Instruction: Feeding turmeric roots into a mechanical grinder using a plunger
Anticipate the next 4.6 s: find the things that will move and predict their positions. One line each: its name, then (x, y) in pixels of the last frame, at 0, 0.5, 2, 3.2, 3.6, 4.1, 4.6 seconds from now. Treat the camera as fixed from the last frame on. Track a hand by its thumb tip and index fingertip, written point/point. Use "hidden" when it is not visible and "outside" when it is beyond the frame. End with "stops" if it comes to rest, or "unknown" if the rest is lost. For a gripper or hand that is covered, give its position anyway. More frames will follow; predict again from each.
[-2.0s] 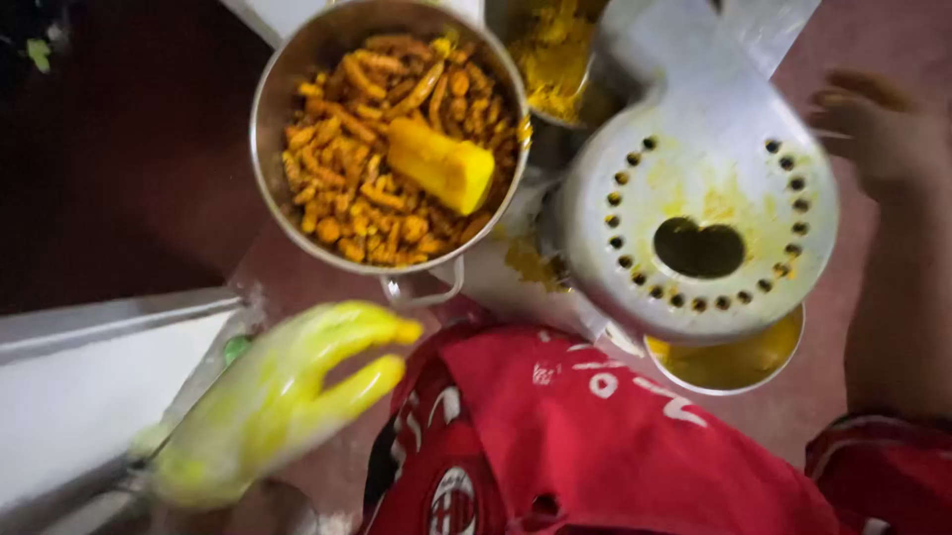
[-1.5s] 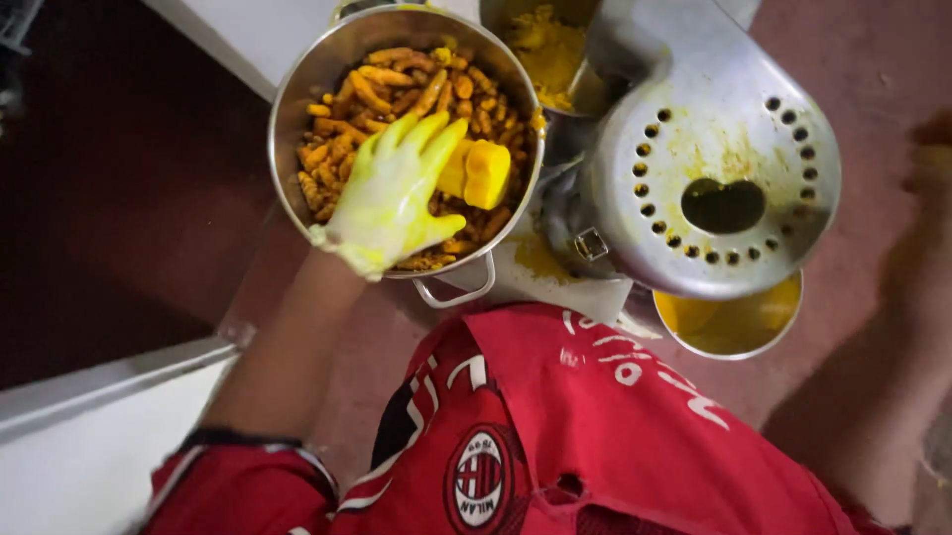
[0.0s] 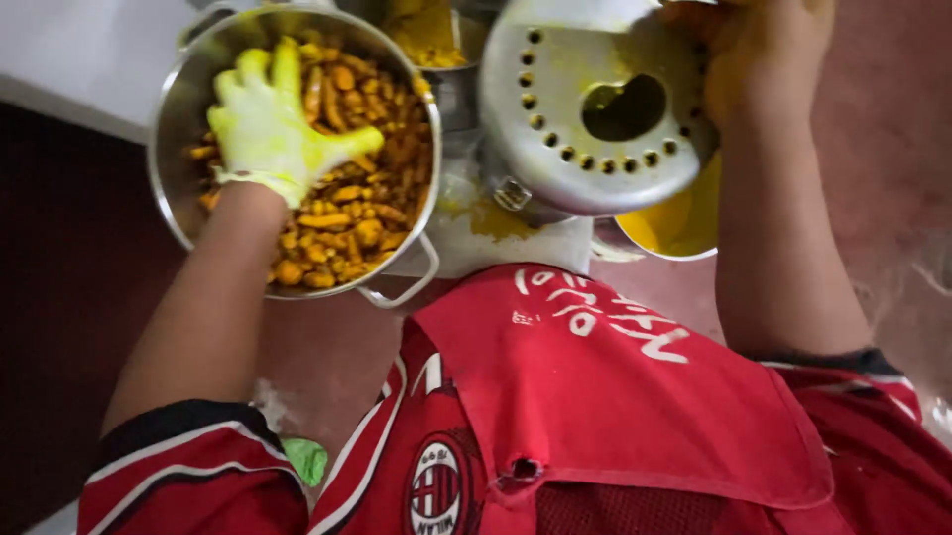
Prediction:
yellow plastic plunger: (696, 9) hidden outside outside (737, 2) (744, 5) outside
handful of turmeric roots: hidden hidden (367, 141) (654, 91) (636, 109) (655, 114) (618, 109)
left hand: (376, 137)/(288, 53) (374, 133)/(278, 65) (386, 173)/(371, 120) (656, 117)/(678, 61) (644, 152)/(678, 63) (669, 167)/(682, 77) (645, 136)/(634, 7)
right hand: outside (710, 21)/(736, 20) outside outside outside outside outside

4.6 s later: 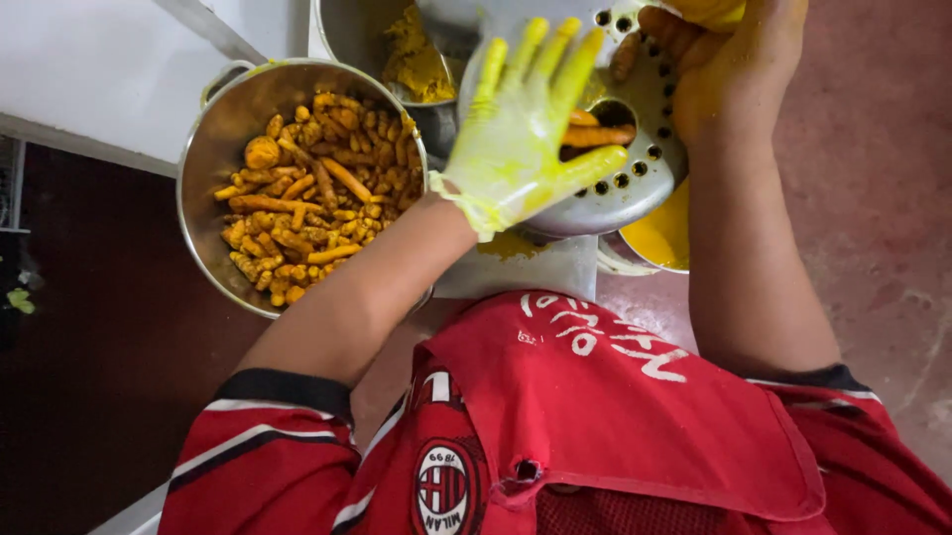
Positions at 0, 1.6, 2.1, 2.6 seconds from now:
yellow plastic plunger: (711, 12) (721, 12) (676, 47) (622, 88)
handful of turmeric roots: (592, 131) (499, 112) (422, 120) (390, 127)
left hand: (622, 155)/(597, 36) (512, 123)/(488, 122) (427, 129)/(416, 117) (387, 133)/(380, 127)

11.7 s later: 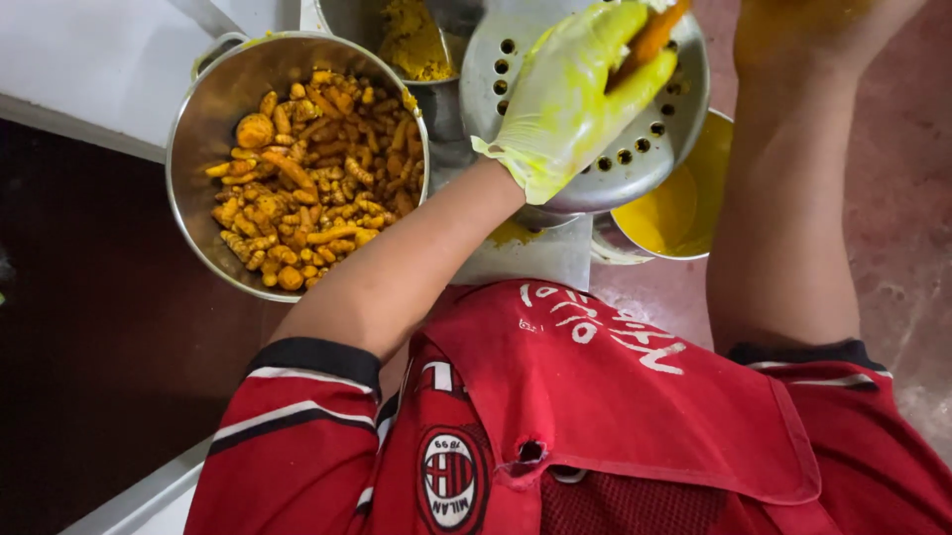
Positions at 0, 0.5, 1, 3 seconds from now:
handful of turmeric roots: (644, 45) (607, 47) (462, 34) hidden
left hand: (665, 56)/(652, 50) outside/(626, 71) outside (277, 59)/(261, 91)

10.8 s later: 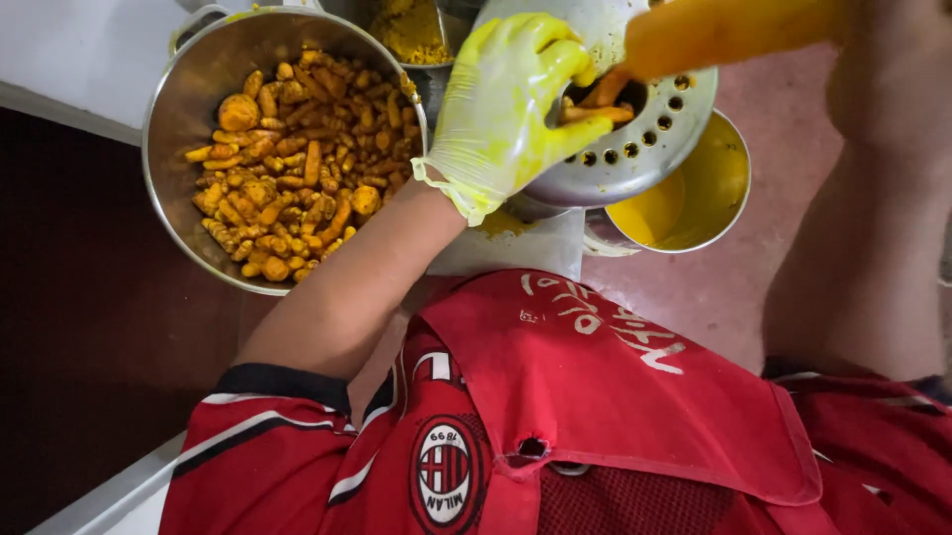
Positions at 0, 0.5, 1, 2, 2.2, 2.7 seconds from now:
yellow plastic plunger: hidden hidden hidden (591, 88) (580, 92) (644, 61)
left hand: (632, 123)/(574, 87) (562, 128)/(540, 87) (555, 110)/(553, 104) (533, 114)/(539, 80) (526, 114)/(532, 76) (551, 120)/(530, 44)

